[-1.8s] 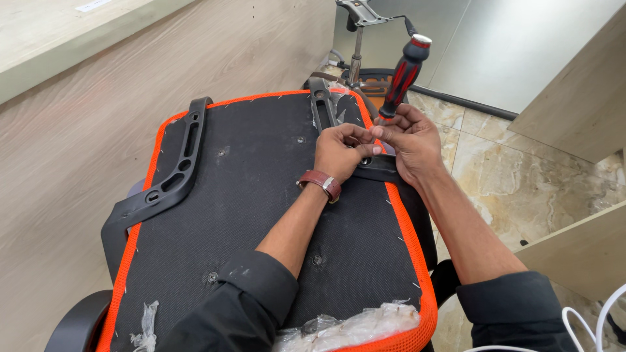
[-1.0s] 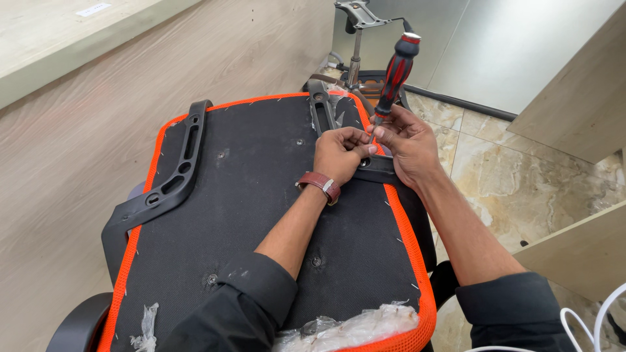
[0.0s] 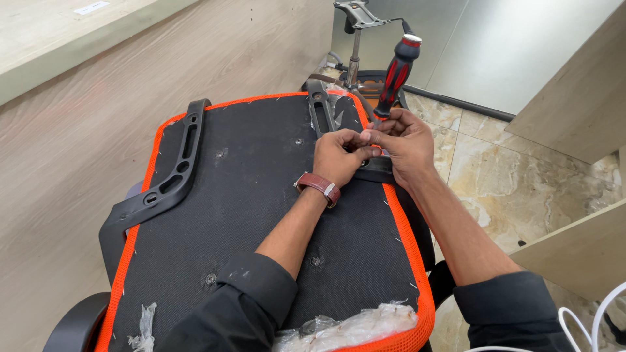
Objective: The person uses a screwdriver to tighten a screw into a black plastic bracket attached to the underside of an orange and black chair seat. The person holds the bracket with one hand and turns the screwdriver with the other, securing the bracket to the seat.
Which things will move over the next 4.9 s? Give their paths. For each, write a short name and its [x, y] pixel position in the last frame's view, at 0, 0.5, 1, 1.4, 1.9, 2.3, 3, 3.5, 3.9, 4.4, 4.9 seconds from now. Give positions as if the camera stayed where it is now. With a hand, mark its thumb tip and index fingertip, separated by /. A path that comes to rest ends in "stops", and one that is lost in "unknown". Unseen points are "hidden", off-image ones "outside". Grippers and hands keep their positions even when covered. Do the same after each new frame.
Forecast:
right hand: [369, 131]/[381, 114] [367, 129]/[375, 125] [367, 132]/[376, 125] [373, 129]/[370, 122] [373, 128]/[370, 120] [371, 132]/[369, 124] [376, 128]/[372, 117] stops

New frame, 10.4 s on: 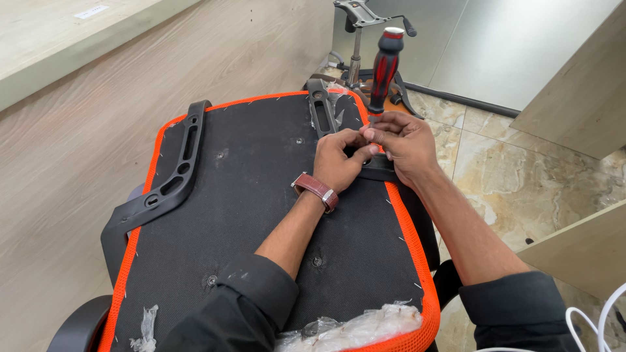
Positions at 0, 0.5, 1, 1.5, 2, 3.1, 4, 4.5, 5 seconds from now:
red and black screwdriver: [381, 81] [388, 83] [387, 82] [378, 86] [395, 85] [392, 83] [386, 84] [387, 84] [393, 86]

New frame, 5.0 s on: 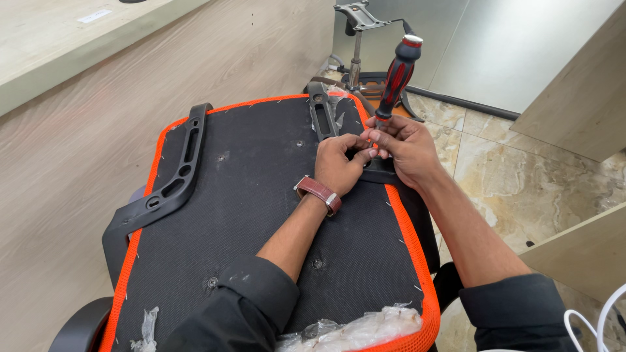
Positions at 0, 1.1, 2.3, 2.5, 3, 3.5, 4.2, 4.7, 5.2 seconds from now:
red and black screwdriver: [393, 87] [383, 83] [391, 81] [394, 86] [395, 86] [390, 87] [392, 83] [379, 84] [392, 85]

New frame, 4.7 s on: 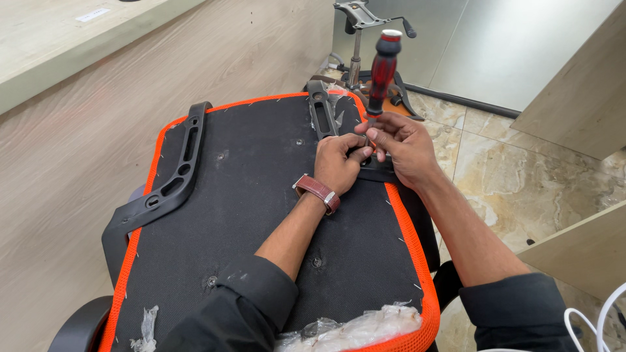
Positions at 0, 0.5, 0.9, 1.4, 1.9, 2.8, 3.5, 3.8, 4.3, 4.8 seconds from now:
red and black screwdriver: [379, 83] [392, 84] [389, 86] [390, 86] [392, 84] [382, 82] [371, 83] [388, 85] [371, 82] [378, 83]

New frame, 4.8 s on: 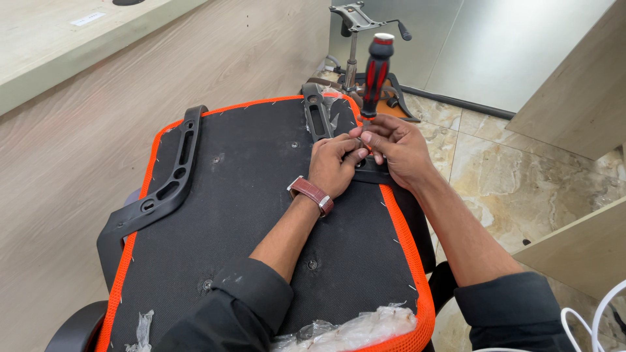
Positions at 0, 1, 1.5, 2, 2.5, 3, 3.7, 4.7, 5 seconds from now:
red and black screwdriver: [373, 86] [380, 87] [376, 86] [380, 88] [386, 89] [385, 87] stops

